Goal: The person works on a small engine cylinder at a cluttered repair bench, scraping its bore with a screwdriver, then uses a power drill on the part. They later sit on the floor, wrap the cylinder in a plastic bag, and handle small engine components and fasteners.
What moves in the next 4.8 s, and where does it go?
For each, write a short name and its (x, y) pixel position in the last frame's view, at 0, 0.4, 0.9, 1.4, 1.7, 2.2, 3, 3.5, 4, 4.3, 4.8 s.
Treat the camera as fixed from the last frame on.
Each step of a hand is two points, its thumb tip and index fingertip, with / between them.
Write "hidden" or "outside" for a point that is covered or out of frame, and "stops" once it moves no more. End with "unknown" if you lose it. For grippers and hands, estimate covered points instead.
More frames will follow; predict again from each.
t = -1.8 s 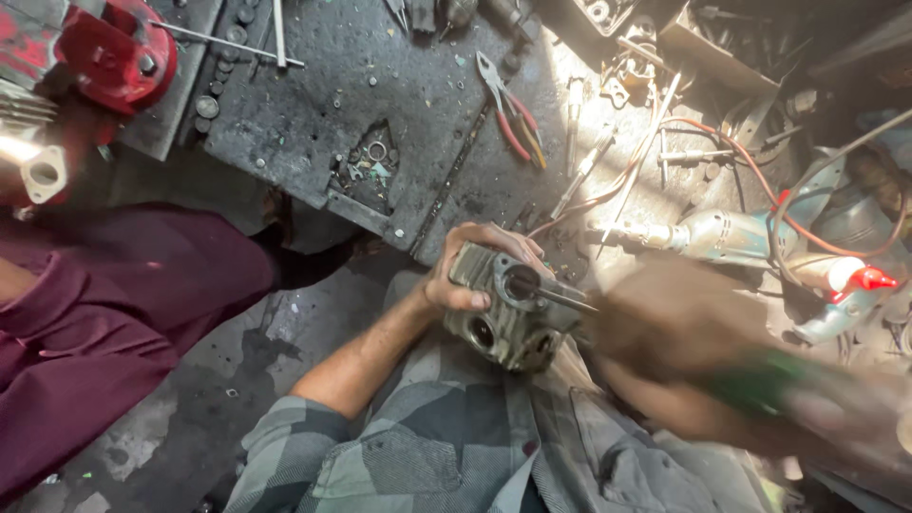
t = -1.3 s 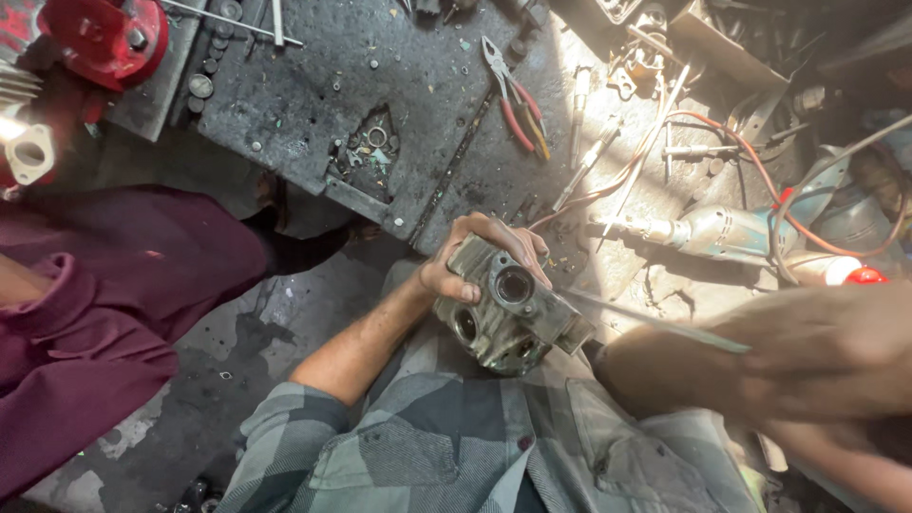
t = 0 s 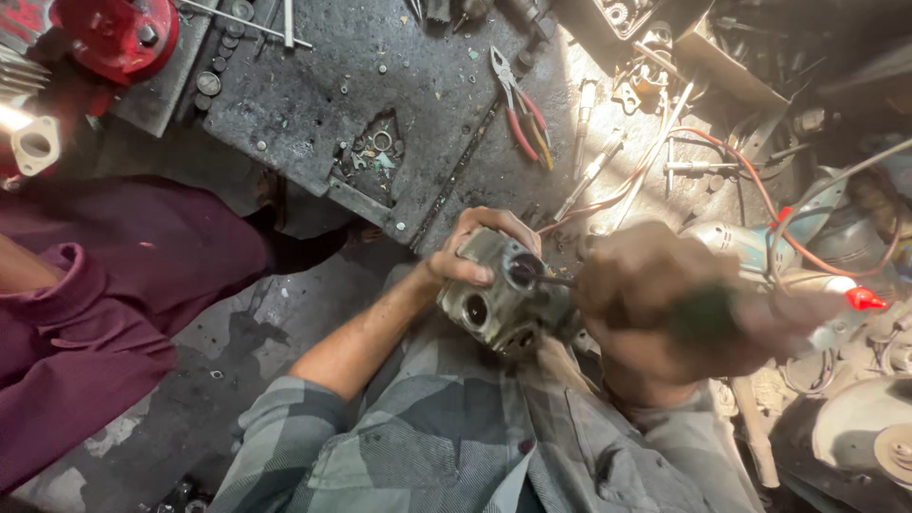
finned metal engine cylinder head: (502, 295) (509, 285) (501, 275) (458, 185) (454, 191) (453, 194) (455, 207) (457, 207) (465, 209) (467, 206) (471, 204)
green-handled screwdriver: (663, 304) (750, 326) (644, 269) (739, 271) (694, 268) (639, 276) (519, 200) (530, 154) (588, 127) (604, 136) (557, 161)
left hand: (473, 280)/(524, 251) (479, 273)/(527, 239) (481, 266)/(525, 230) (442, 194)/(456, 143) (468, 234)/(460, 158) (458, 218)/(448, 145) (458, 235)/(437, 156) (464, 234)/(436, 160) (475, 234)/(451, 161) (478, 231)/(455, 157) (477, 231)/(458, 157)
right hand: (808, 387)/(775, 335) (844, 387)/(811, 327) (769, 325)/(730, 269) (847, 311)/(837, 266) (799, 274)/(769, 249) (739, 290)/(701, 273) (569, 206)/(544, 202) (608, 157)/(562, 157) (667, 124)/(607, 135) (685, 135)/(621, 149) (671, 171)/(605, 167)

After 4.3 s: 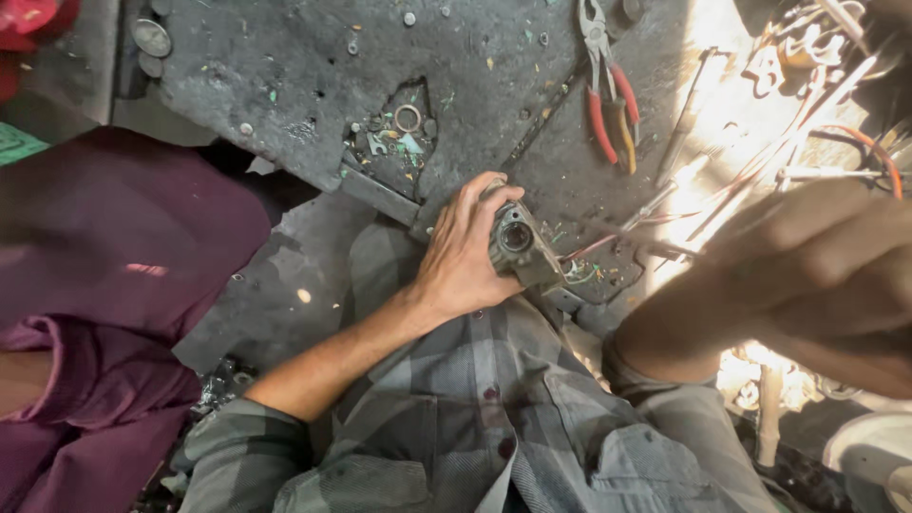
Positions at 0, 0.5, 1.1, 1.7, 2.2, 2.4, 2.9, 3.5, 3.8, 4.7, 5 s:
finned metal engine cylinder head: (522, 248) (525, 240) (525, 241) (527, 240) (523, 214) (526, 232) (523, 247) (519, 258) (511, 249) (519, 252) (518, 261)
green-handled screwdriver: (762, 271) (670, 265) (660, 280) (630, 260) (627, 272) (640, 316) (640, 287) (752, 368) (717, 332) (708, 394) (723, 349)
left hand: (530, 273)/(511, 183) (528, 270)/(514, 179) (533, 273)/(511, 181) (526, 261)/(518, 166) (533, 245)/(523, 146) (537, 259)/(525, 164) (526, 270)/(513, 186) (528, 281)/(506, 204) (521, 279)/(492, 197) (530, 277)/(499, 194) (511, 301)/(510, 199)
right hand: outside/(787, 309) (850, 345)/(748, 312) (852, 382)/(731, 336) (696, 270)/(627, 246) (685, 278)/(625, 257) (698, 337)/(632, 308) (726, 330)/(675, 279) (782, 382)/(773, 382) (711, 339)/(710, 330) (601, 367)/(623, 384) (814, 368)/(805, 354)

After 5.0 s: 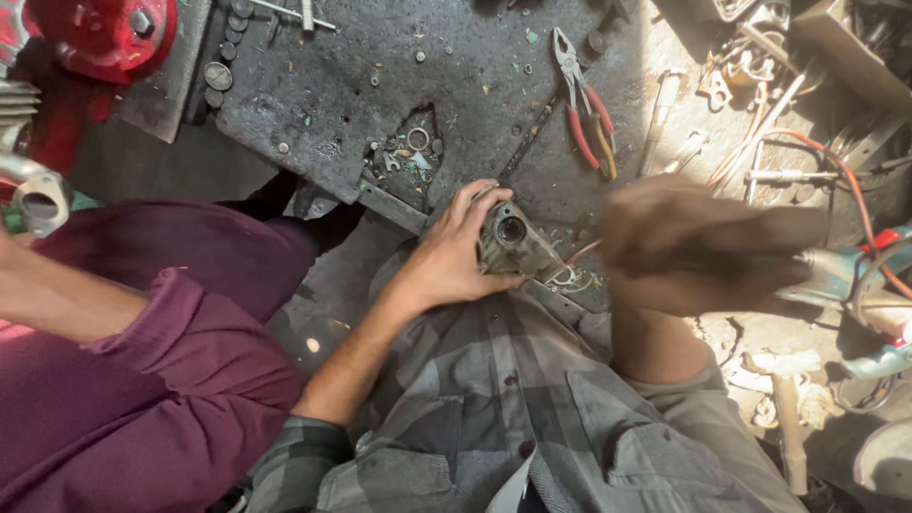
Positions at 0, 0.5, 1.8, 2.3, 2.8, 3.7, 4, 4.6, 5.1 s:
finned metal engine cylinder head: (516, 245) (507, 237) (500, 216) (500, 211) (530, 222) (537, 211) (541, 203) (549, 196) (554, 202)
green-handled screwdriver: (684, 259) (762, 266) (674, 308) (618, 225) (612, 249) (585, 222) (587, 224) (576, 240) (663, 275)
left hand: (512, 286)/(506, 189) (487, 263)/(504, 175) (515, 243)/(477, 187) (511, 240)/(477, 173) (504, 270)/(530, 150) (535, 258)/(529, 161) (544, 254)/(524, 153) (553, 250)/(526, 150) (562, 252)/(530, 152)
right hand: (763, 271)/(740, 236) (889, 306)/(852, 266) (773, 372)/(700, 318) (584, 231)/(607, 234) (628, 278)/(647, 262) (543, 223)/(608, 239) (575, 248)/(615, 262) (544, 238)/(591, 255) (610, 264)/(661, 262)

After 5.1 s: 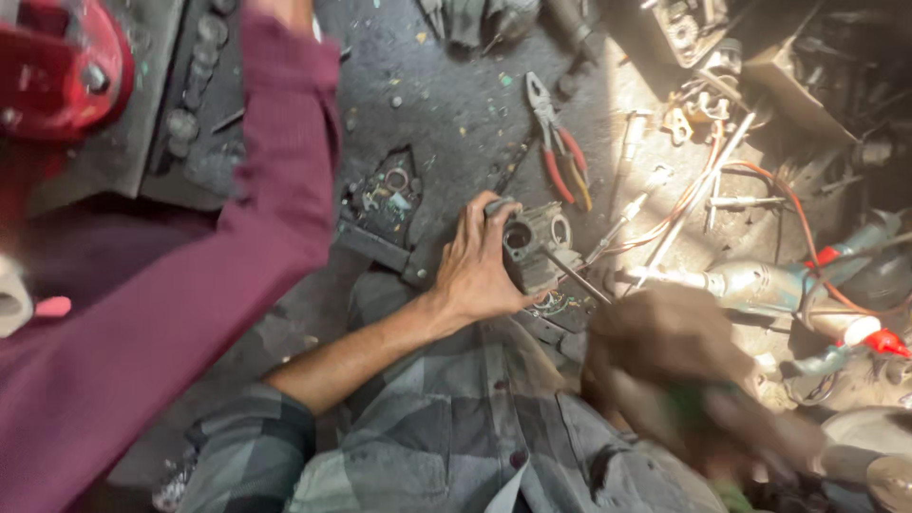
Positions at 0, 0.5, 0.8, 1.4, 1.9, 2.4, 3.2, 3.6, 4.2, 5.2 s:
finned metal engine cylinder head: (536, 245) (548, 254) (546, 247) (556, 244) (557, 248) (559, 250) (563, 249) (559, 257) (536, 265) (538, 280)
green-handled screwdriver: (656, 363) (645, 383) (679, 427) (695, 426) (624, 356) (689, 380) (696, 425) (702, 410) (600, 312) (599, 292)
left hand: (546, 292)/(511, 198) (556, 298)/(530, 206) (559, 298)/(528, 206) (563, 296)/(532, 206) (560, 298)/(540, 211) (562, 302)/(547, 210) (567, 299)/(541, 208) (563, 300)/(544, 211) (511, 306)/(537, 236) (507, 309)/(550, 239)
right hand: (605, 351)/(652, 349) (608, 373)/(653, 390) (610, 370)/(654, 383) (624, 389)/(672, 386) (618, 372)/(659, 368) (690, 420)/(682, 371) (627, 415)/(664, 411) (639, 385)/(653, 376) (565, 317)/(584, 329) (648, 335)/(602, 316)

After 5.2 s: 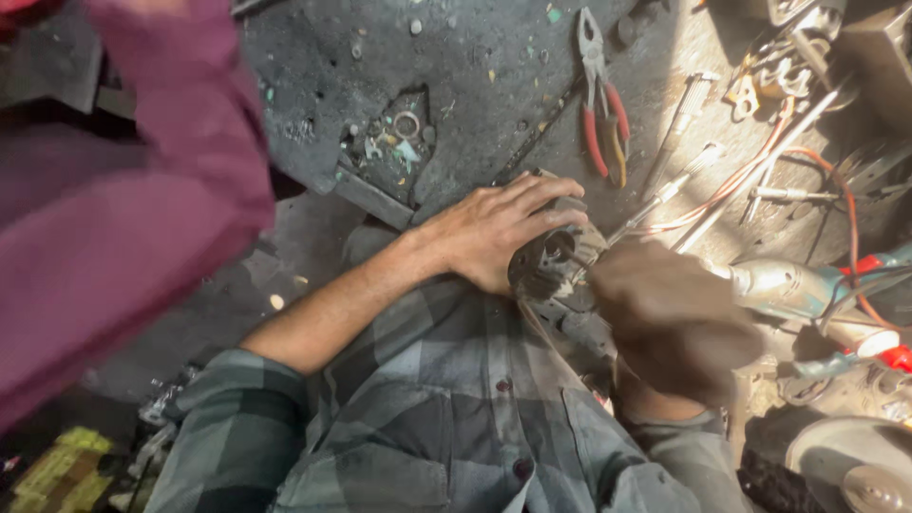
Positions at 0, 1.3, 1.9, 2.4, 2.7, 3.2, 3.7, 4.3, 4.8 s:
green-handled screwdriver: (656, 306) (702, 371) (656, 377) (600, 465) (716, 368) (732, 98) hidden hidden hidden
long thin metal rod: (755, 174) (755, 174) (755, 174) (755, 174) (755, 174) (755, 174) (755, 174) (755, 174) (804, 217)
left hand: (517, 287)/(580, 217) (519, 245)/(536, 203) (485, 261)/(469, 245) (465, 286)/(476, 206) (469, 288)/(480, 207) (455, 287)/(463, 237) (448, 288)/(453, 243) (546, 260)/(553, 237) (541, 286)/(543, 263)
right hand: (723, 378)/(649, 331) (784, 415)/(758, 398) (724, 408)/(690, 392) (615, 477)/(596, 435) (813, 425)/(769, 392) (849, 124)/(818, 109) unknown

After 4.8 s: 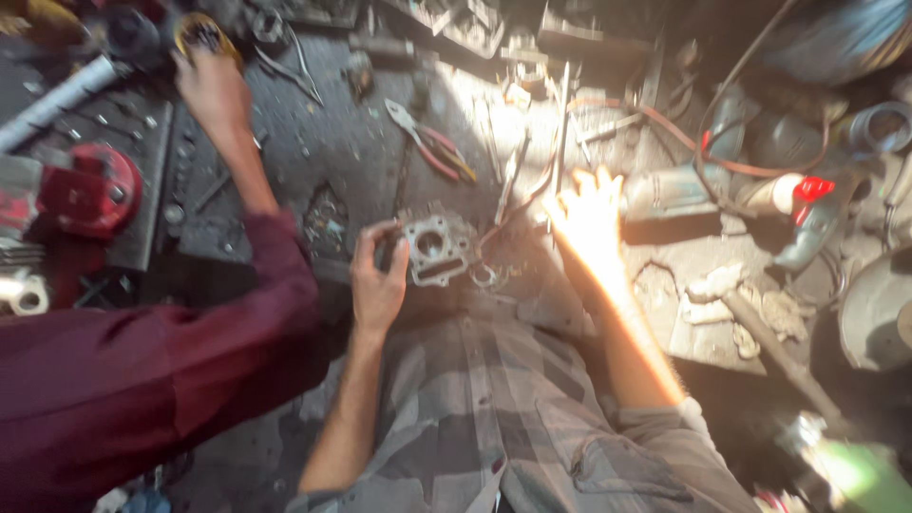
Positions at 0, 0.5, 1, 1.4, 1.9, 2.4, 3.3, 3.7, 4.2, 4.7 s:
teal corded power drill: (670, 192) (670, 192) (624, 194) (584, 195) (528, 197) (473, 223) (491, 250) (499, 247) (609, 221) (705, 262)
long thin metal rod: (561, 128) (504, 127) stops
left hand: (403, 242)/(396, 226) (394, 213)/(385, 196) (400, 185)/(387, 167) (396, 204)/(391, 186) (506, 265)/(513, 211) (442, 196)/(500, 191) (454, 252)/(498, 203) (457, 257)/(496, 210) (538, 300)/(522, 199) (405, 251)/(406, 237)
right hand: (555, 213)/(557, 203) (515, 177)/(523, 150) (606, 201)/(641, 151) (611, 198)/(649, 145) (515, 246)/(550, 172) (491, 313)/(519, 227) (482, 304)/(524, 234) (487, 308)/(525, 235) (535, 301)/(563, 238) (651, 350)/(648, 301)

